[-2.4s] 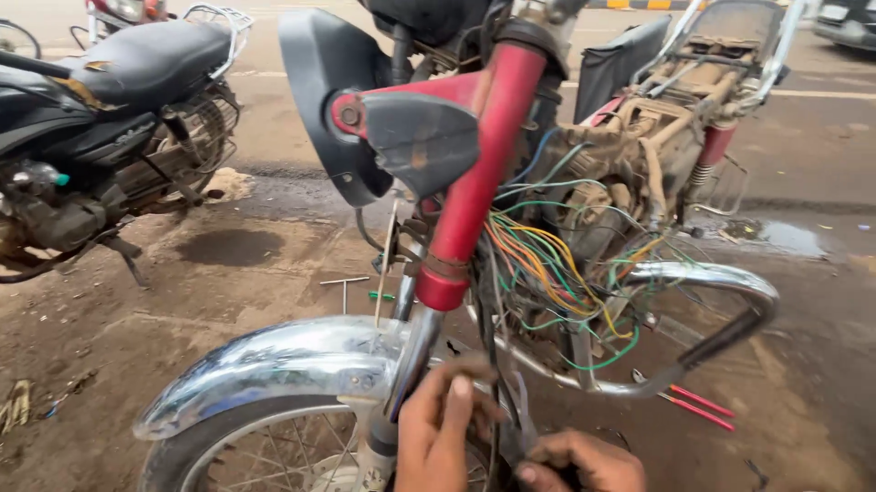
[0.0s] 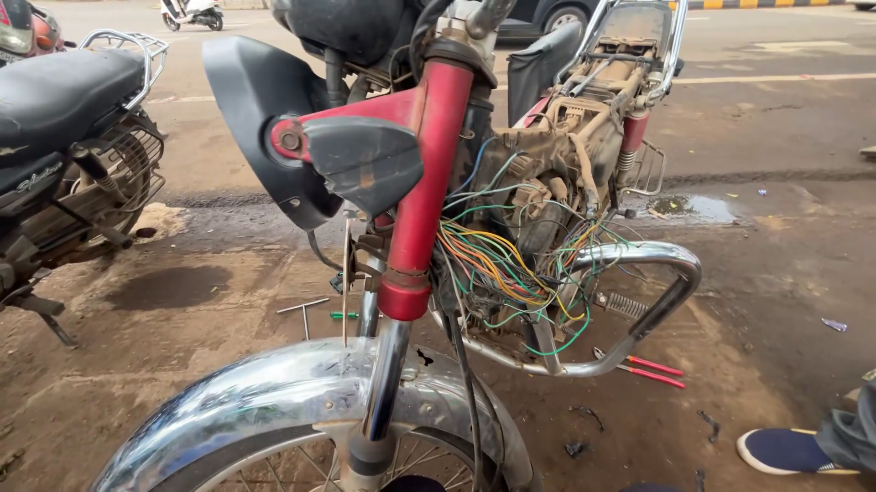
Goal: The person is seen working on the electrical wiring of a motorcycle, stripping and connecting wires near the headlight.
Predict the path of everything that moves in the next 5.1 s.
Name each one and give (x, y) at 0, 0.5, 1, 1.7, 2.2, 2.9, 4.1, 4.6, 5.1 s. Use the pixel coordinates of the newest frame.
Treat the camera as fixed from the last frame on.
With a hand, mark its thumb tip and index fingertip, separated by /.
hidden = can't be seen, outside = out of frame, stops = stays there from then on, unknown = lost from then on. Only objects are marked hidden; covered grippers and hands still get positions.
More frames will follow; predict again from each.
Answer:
bundle of multicolored wires: (495, 268) (495, 268) (495, 268) (485, 265) (481, 267) (477, 268) (455, 271) (457, 263) (466, 262)

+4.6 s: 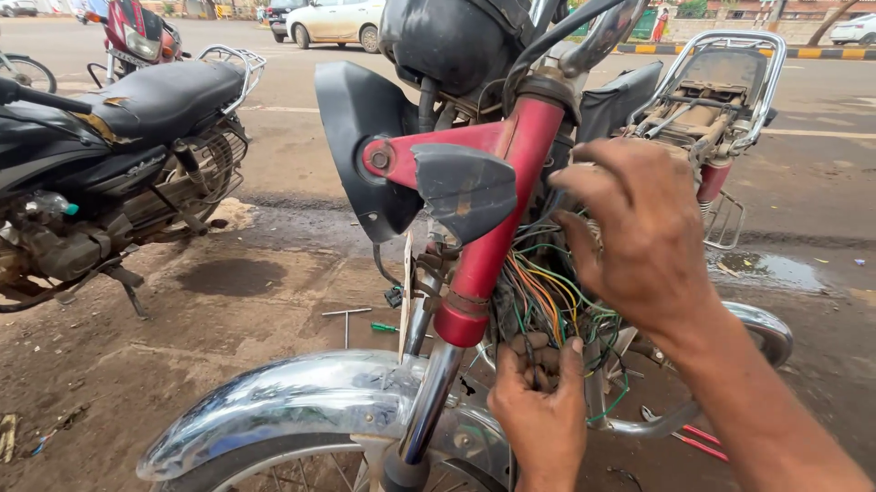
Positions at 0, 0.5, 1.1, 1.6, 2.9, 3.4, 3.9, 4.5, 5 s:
bundle of multicolored wires: (545, 294) (555, 295) (552, 290) (551, 289) (570, 269) (571, 271) (581, 273) (574, 277) (586, 290)
left hand: (575, 345)/(550, 343) (582, 350)/(558, 349) (579, 347)/(553, 345) (547, 345)/(554, 343) (573, 335)/(564, 335) (546, 334)/(555, 334) (576, 330)/(575, 330) (546, 337)/(556, 329) (555, 341)/(566, 333)
right hand: (565, 210)/(581, 172) (584, 229)/(576, 201) (565, 260)/(545, 221) (555, 204)/(563, 195) (625, 272)/(617, 264) (629, 282)/(615, 274) (631, 274)/(622, 261) (641, 289)/(640, 276) (596, 368)/(597, 345)

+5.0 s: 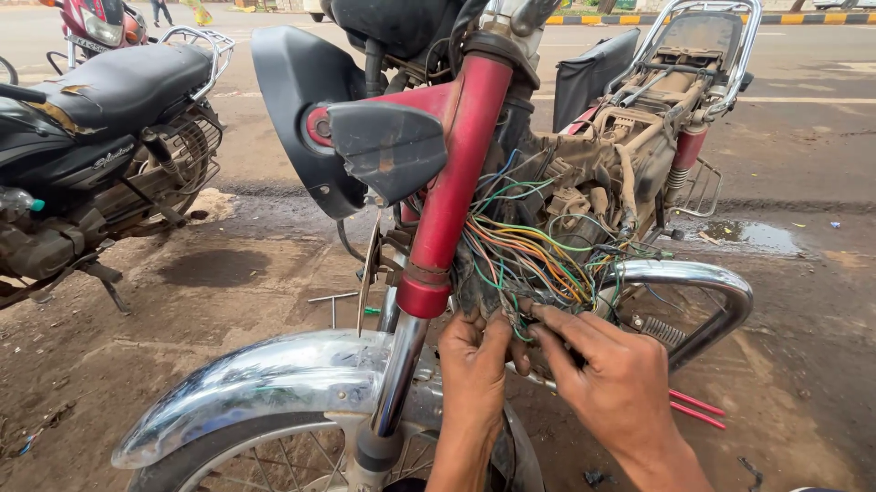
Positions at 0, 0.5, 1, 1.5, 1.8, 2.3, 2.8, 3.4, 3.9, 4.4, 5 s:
left hand: (507, 311)/(518, 303) (503, 315)/(500, 318) (509, 306)/(527, 343) (515, 318)/(527, 320) (522, 321)/(523, 315) (498, 320)/(511, 330) (531, 316)/(524, 308) (511, 321)/(518, 311) (514, 310)/(504, 299) (509, 314)/(518, 310) (491, 318)/(508, 325)
right hand: (542, 334)/(543, 311) (570, 300)/(572, 296) (548, 328)/(553, 316) (542, 345)/(541, 324) (542, 342)/(543, 320) (572, 308)/(575, 293) (558, 329)/(551, 296) (557, 328)/(552, 302) (555, 357)/(558, 333) (605, 300)/(615, 281) (529, 350)/(534, 330)

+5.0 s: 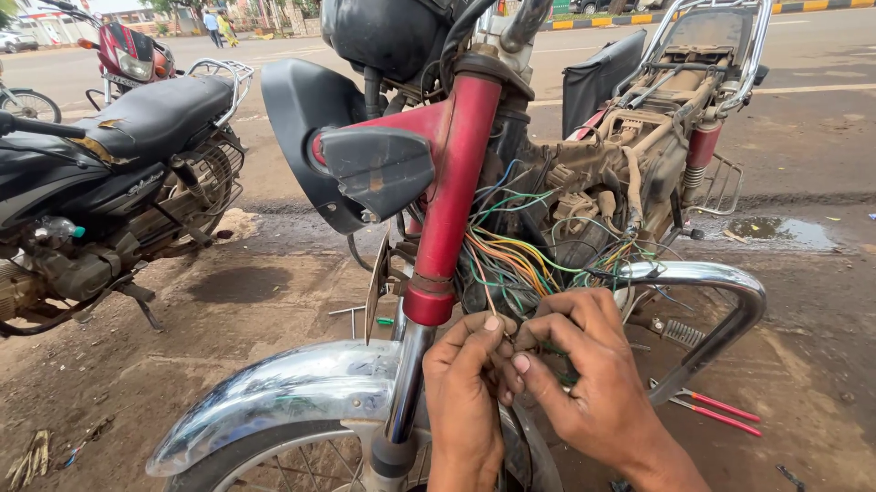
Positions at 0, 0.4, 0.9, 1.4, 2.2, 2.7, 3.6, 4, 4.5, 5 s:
bundle of multicolored wires: (515, 267) (514, 270) (514, 263) (477, 256) (461, 263) (487, 274) (525, 278) (514, 277) (522, 261) (516, 270)
left hand: (488, 324)/(505, 331) (458, 316)/(488, 324) (499, 316)/(504, 342) (488, 318)/(491, 302) (518, 316)/(509, 301) (501, 329)/(511, 331) (511, 329)/(515, 329) (525, 349)/(520, 347) (547, 294)/(543, 288) (558, 265)/(563, 268)
right hand: (523, 354)/(529, 334) (569, 373)/(565, 374) (564, 372)/(577, 365) (498, 291)/(499, 288) (476, 218)/(487, 236) (483, 163)/(506, 146) (611, 315)/(619, 275) (612, 302)/(611, 256) (614, 310)/(607, 295) (611, 340)/(594, 311)

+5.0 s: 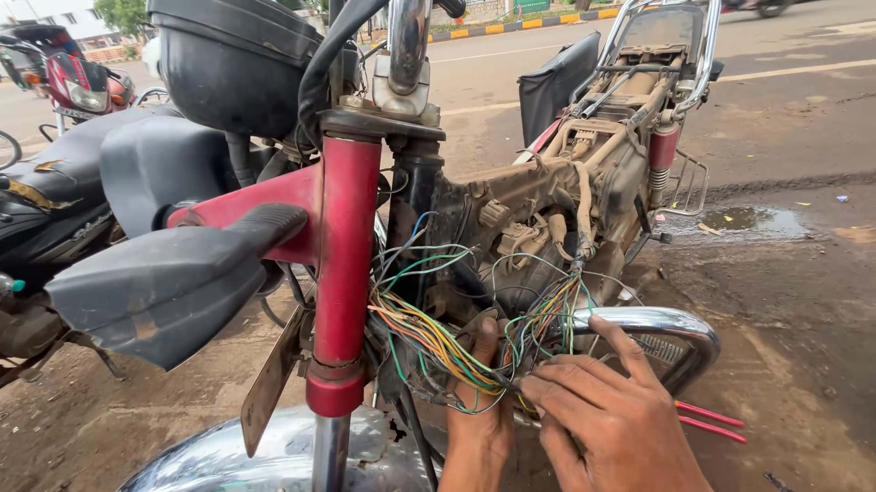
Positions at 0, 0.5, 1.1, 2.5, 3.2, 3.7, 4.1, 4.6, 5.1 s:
bundle of multicolored wires: (435, 342) (430, 329) (462, 334) (472, 343) (472, 343) (472, 343) (472, 343) (481, 347) (490, 360)
thin gray wire: (613, 280) (588, 269) (657, 430) (632, 443) (633, 428) (650, 431) (655, 441) (652, 462) (642, 477)
left hand: (488, 325)/(498, 324) (499, 345)/(503, 323) (514, 379)/(520, 369) (609, 378)/(610, 381) (582, 468)/outside (612, 362)/(639, 342) (611, 366)/(623, 367) (613, 379)/(592, 362) (608, 426)/(603, 417)
right hand: (542, 424)/(521, 391) (554, 339)/(547, 316) (686, 436)/(661, 415) outside outside outside outside outside outside

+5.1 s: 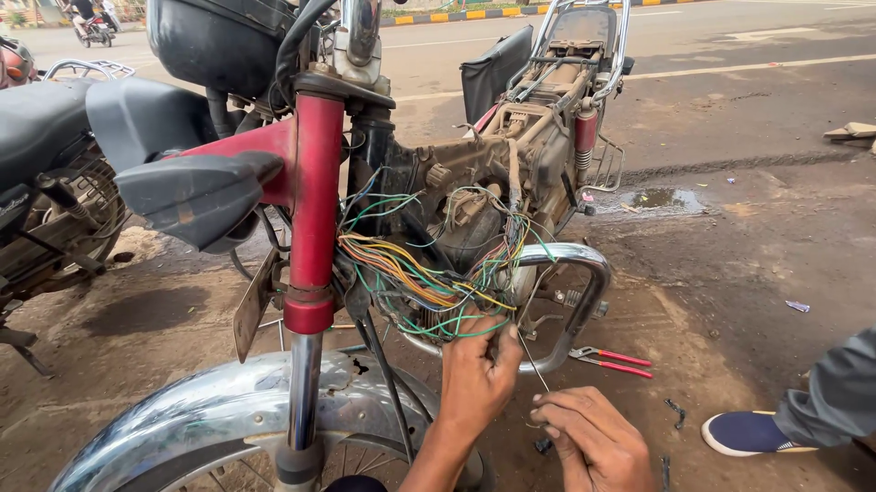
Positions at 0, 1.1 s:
thin gray wire: (532, 362) (548, 353)
left hand: (508, 327)/(505, 322) (519, 303)/(525, 316)
right hand: (549, 417)/(545, 408) (573, 407)/(566, 401)

